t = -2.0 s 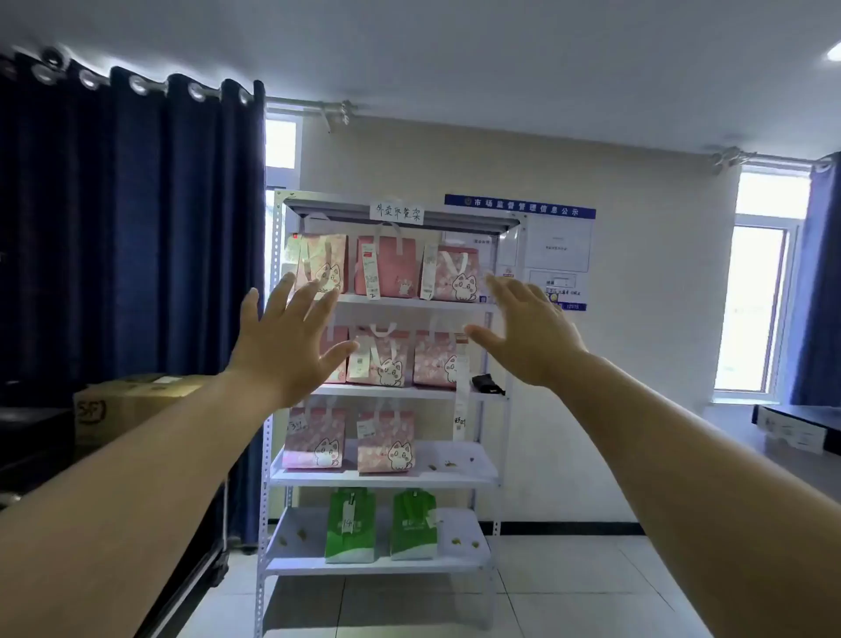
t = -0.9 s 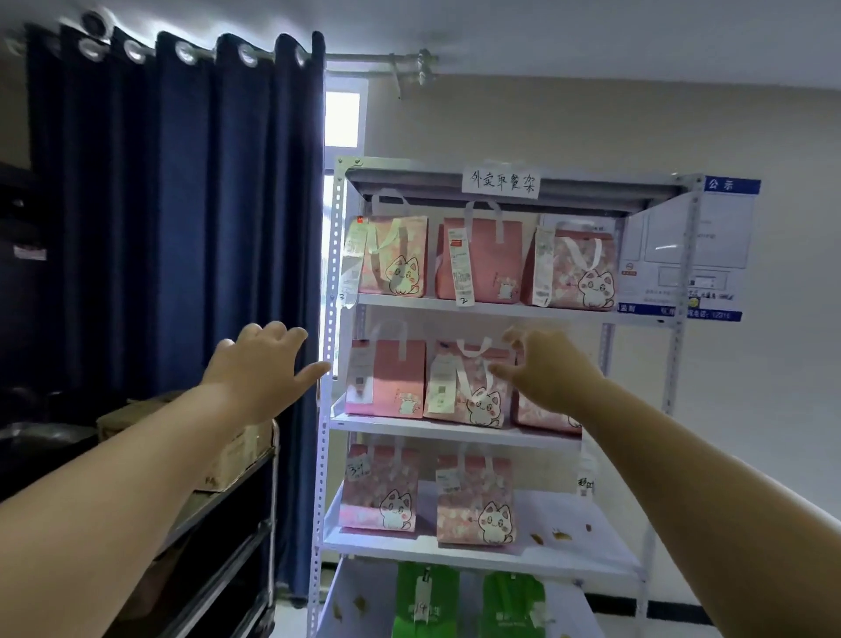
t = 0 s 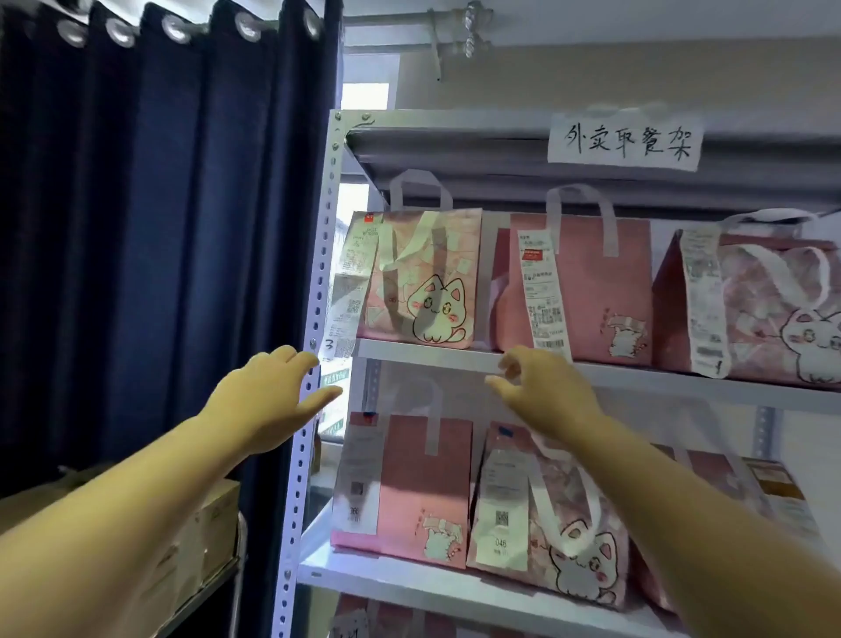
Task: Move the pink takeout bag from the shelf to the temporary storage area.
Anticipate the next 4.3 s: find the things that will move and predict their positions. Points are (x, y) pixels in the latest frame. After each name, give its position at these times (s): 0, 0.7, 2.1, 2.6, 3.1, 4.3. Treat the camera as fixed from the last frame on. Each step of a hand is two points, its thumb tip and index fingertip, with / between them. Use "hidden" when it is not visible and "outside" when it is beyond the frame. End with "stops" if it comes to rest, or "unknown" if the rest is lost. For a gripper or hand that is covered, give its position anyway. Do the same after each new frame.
left hand: (341, 381)/(318, 352) (322, 317)/(326, 303) (415, 311)/(405, 318) (514, 324)/(498, 308) (509, 326)/(499, 335) (521, 311)/(514, 301)
right hand: (486, 373)/(498, 361) (464, 309)/(471, 311) (521, 310)/(527, 316) (623, 330)/(640, 306) (634, 336)/(648, 332) (644, 324)/(654, 312)

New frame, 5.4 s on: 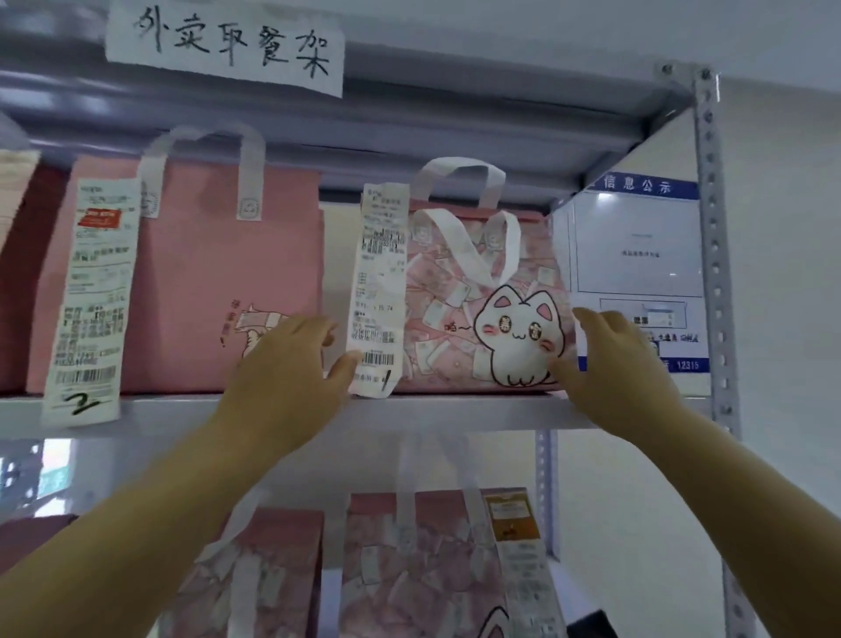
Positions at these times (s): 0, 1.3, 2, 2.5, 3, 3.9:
left hand: (354, 348)/(339, 330) (328, 373)/(315, 375) outside outside outside outside
right hand: (551, 357)/(572, 310) (491, 349)/(506, 329) outside outside outside/(41, 619) outside/(45, 621)

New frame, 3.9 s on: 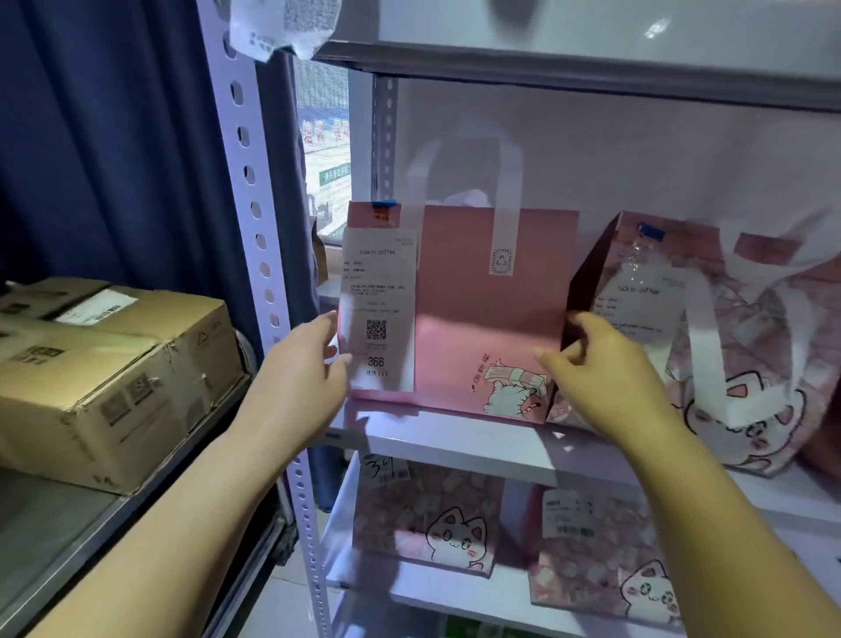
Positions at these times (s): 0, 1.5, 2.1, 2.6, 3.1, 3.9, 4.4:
plain pink bag with receipt 366: (453, 312) (476, 313) (476, 313) (476, 313) hidden hidden hidden
pink cat bag with receipt 046: (710, 342) (694, 335) (694, 338) (674, 335) stops
left hand: (343, 349)/(345, 313) (577, 366)/(582, 352) (593, 369)/(582, 342) (743, 422)/(724, 407) outside outside outside
right hand: (538, 346)/(567, 304) (813, 418)/(817, 404) (814, 423)/(820, 395) outside outside outside outside

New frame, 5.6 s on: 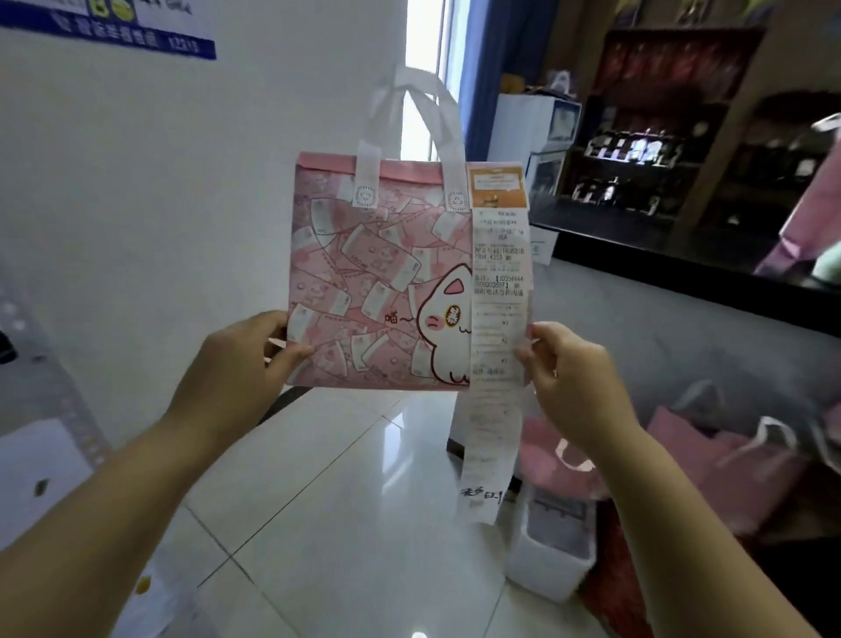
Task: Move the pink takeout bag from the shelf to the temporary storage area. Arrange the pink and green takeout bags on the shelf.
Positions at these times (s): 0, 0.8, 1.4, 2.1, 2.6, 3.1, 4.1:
pink cat bag with long orange-topped receipt: (407, 272) (530, 183) (557, 163) (552, 164) (554, 163) (554, 163) hidden
left hand: (308, 348)/(303, 331) (475, 219)/(471, 208) (513, 190)/(508, 178) (511, 194)/(503, 185) (496, 202)/(489, 199) (452, 229)/(443, 229) outside
right hand: (515, 348)/(516, 335) (587, 231)/(589, 229) (596, 198)/(599, 200) (584, 198)/(591, 200) (572, 208)/(579, 211) (524, 239)/(531, 240) (108, 474)/(127, 446)

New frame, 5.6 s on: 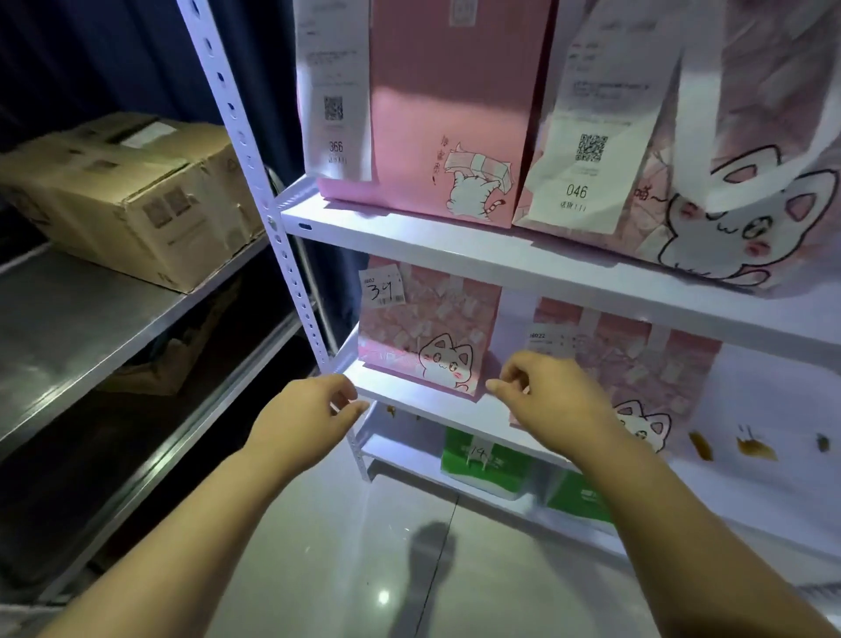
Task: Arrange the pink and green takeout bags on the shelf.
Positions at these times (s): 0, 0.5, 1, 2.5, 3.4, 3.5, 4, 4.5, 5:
pink cat bag with label marked 3-1: (427, 326) (427, 326) (437, 316) (410, 302) (410, 302) (410, 302) (410, 302) (410, 302) hidden
pink cat bag with label J8022: (624, 375) (624, 375) (624, 375) (614, 370) stops
green pizza bag marked 14: (486, 463) (486, 463) (486, 463) (486, 463) (486, 463) (486, 463) (486, 463) (486, 463) (491, 443)
left hand: (369, 399)/(359, 403) (368, 366)/(365, 344) (374, 356)/(361, 327) (518, 407)/(508, 372) (519, 424)/(512, 394) (512, 433)/(506, 412) (453, 481)/(449, 476) (444, 481)/(440, 477) (452, 462)/(444, 452)
right hand: (486, 377)/(500, 384) (454, 377)/(469, 368) (449, 385)/(475, 371) (646, 442)/(673, 431) (649, 454)/(673, 441) (642, 467)/(657, 458) (557, 518)/(561, 521) (522, 507)/(528, 512) (507, 491)/(521, 478)

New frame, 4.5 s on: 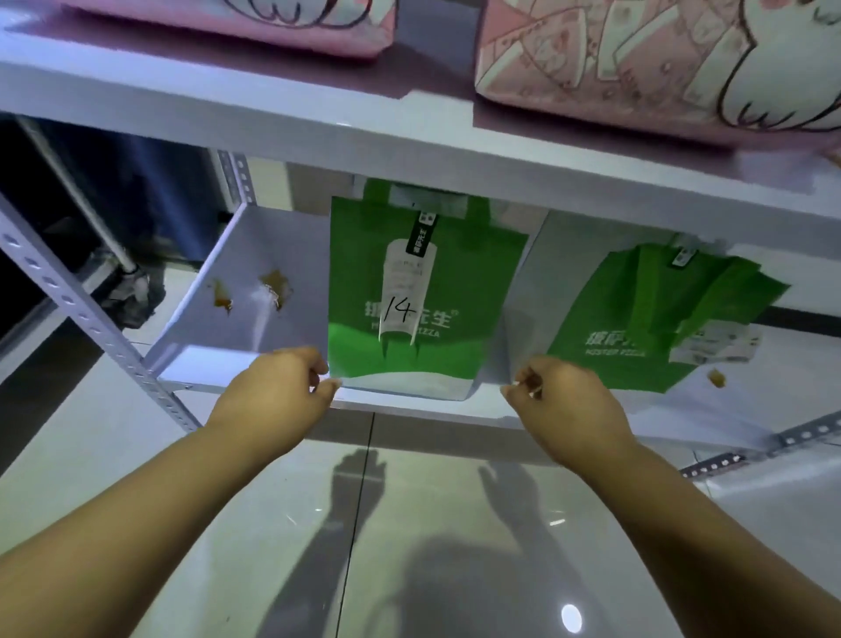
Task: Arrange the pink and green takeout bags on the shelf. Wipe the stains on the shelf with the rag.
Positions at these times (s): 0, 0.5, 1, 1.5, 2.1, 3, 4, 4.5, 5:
green pizza bag marked 14: (418, 296) (417, 301) (426, 311) (426, 311) (426, 311) (426, 311) (426, 311) (426, 311) hidden
green pizza bag with white label: (644, 316) (644, 316) (644, 316) (644, 316) (654, 339) stops
left hand: (336, 373)/(326, 369) (348, 346)/(331, 333) (347, 349)/(321, 324) (484, 386)/(471, 380) (572, 396)/(573, 343) (578, 405)/(556, 355) unknown
right hand: (504, 381)/(516, 387) (462, 371)/(480, 346) (479, 371)/(488, 351) (614, 411)/(612, 409) (648, 413)/(660, 378) (687, 415)/(692, 397) unknown

